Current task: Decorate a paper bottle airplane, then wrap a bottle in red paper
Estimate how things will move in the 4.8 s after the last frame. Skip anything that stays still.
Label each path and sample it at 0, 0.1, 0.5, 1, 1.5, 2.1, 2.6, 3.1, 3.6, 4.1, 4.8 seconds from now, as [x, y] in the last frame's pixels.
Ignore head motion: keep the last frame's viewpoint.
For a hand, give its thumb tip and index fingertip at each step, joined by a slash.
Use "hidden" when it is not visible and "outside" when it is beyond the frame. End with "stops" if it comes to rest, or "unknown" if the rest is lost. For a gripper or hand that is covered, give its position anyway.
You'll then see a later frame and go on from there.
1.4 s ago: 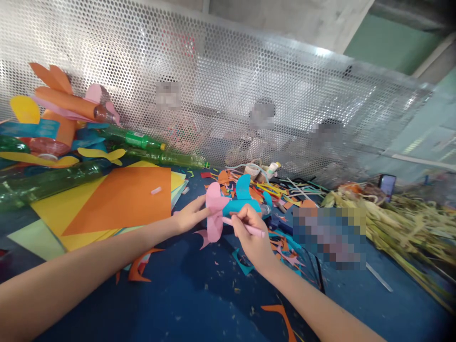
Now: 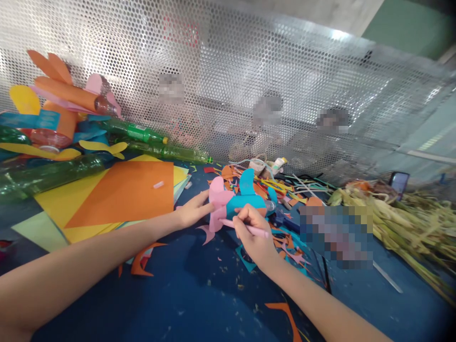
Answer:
right hand: [235, 216]/[242, 229] [235, 215]/[243, 228] [241, 211]/[247, 224] [238, 215]/[245, 228] [235, 215]/[241, 227] [236, 211]/[244, 222] [238, 214]/[247, 225] [230, 214]/[238, 223] [239, 210]/[246, 221] stops

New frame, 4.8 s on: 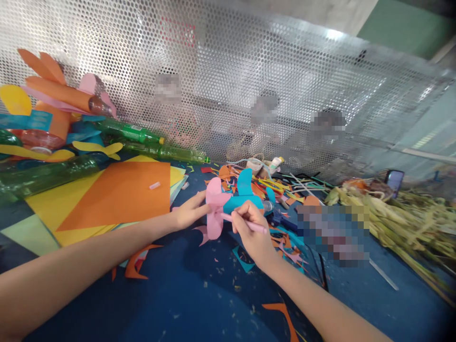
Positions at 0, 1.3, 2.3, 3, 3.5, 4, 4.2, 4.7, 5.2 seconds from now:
right hand: [233, 211]/[241, 222] [231, 214]/[239, 225] [231, 221]/[238, 231] [232, 220]/[239, 230] [233, 219]/[241, 229] [232, 220]/[239, 230] [232, 220]/[240, 231] [231, 221]/[238, 231] [238, 217]/[246, 228]

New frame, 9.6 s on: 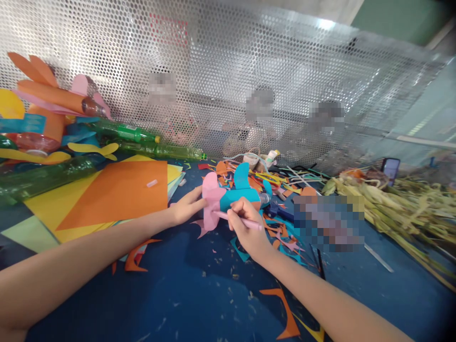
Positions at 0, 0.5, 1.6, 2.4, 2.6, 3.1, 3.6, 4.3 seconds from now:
right hand: [229, 210]/[237, 220] [232, 209]/[240, 221] [231, 209]/[239, 221] [229, 210]/[238, 221] [242, 203]/[241, 214] [233, 207]/[240, 216] stops

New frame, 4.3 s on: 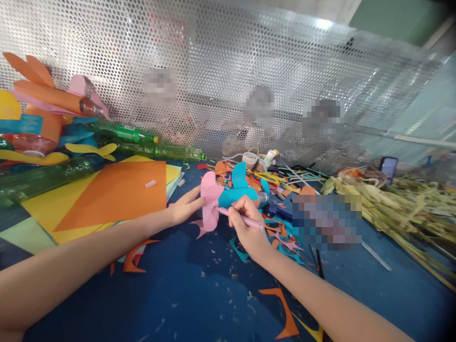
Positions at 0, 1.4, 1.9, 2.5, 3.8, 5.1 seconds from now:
pink marker: [241, 218] [240, 219] [240, 219] [240, 220] [245, 219] [222, 289]
right hand: [230, 207]/[237, 218] [230, 208]/[238, 219] [230, 208]/[238, 219] [230, 208]/[237, 219] [237, 204]/[241, 217] [200, 297]/[213, 290]

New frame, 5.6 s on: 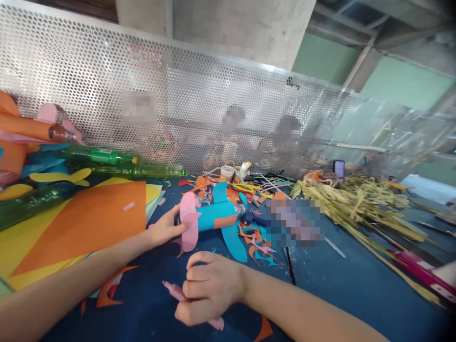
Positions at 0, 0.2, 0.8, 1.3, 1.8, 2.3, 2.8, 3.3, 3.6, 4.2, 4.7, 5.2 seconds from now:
blue bottle airplane with pink tail: [214, 217] [214, 216] [207, 208] [205, 205] stops
pink marker: [192, 305] [191, 302] [193, 300] [193, 298] [192, 299] [192, 298] [193, 293] [189, 278] [212, 231] [215, 226] [215, 226] [216, 231]
small pink marker cap: [128, 206] [128, 206] [128, 206] [128, 206] [128, 206] [128, 206] [128, 206] [160, 215] [184, 222] [193, 224] [199, 228] [199, 233]
left hand: [192, 222]/[194, 205] [191, 221]/[193, 205] [182, 205]/[185, 197] [183, 200]/[182, 195] [162, 195]/[164, 190] [161, 192]/[164, 186] [173, 194]/[174, 189] [150, 182]/[146, 183] [180, 227]/[184, 224] [195, 230]/[195, 226] [195, 232]/[195, 229] [195, 234]/[195, 233]
right hand: [177, 309]/[183, 307] [178, 311]/[181, 305] [177, 311]/[182, 300] [178, 305]/[184, 299] [178, 295]/[181, 297] [179, 293]/[183, 295] [174, 300]/[183, 291] [179, 283]/[179, 281] [210, 222]/[212, 232] [211, 215]/[217, 228] [206, 216]/[212, 229] [204, 218]/[213, 233]

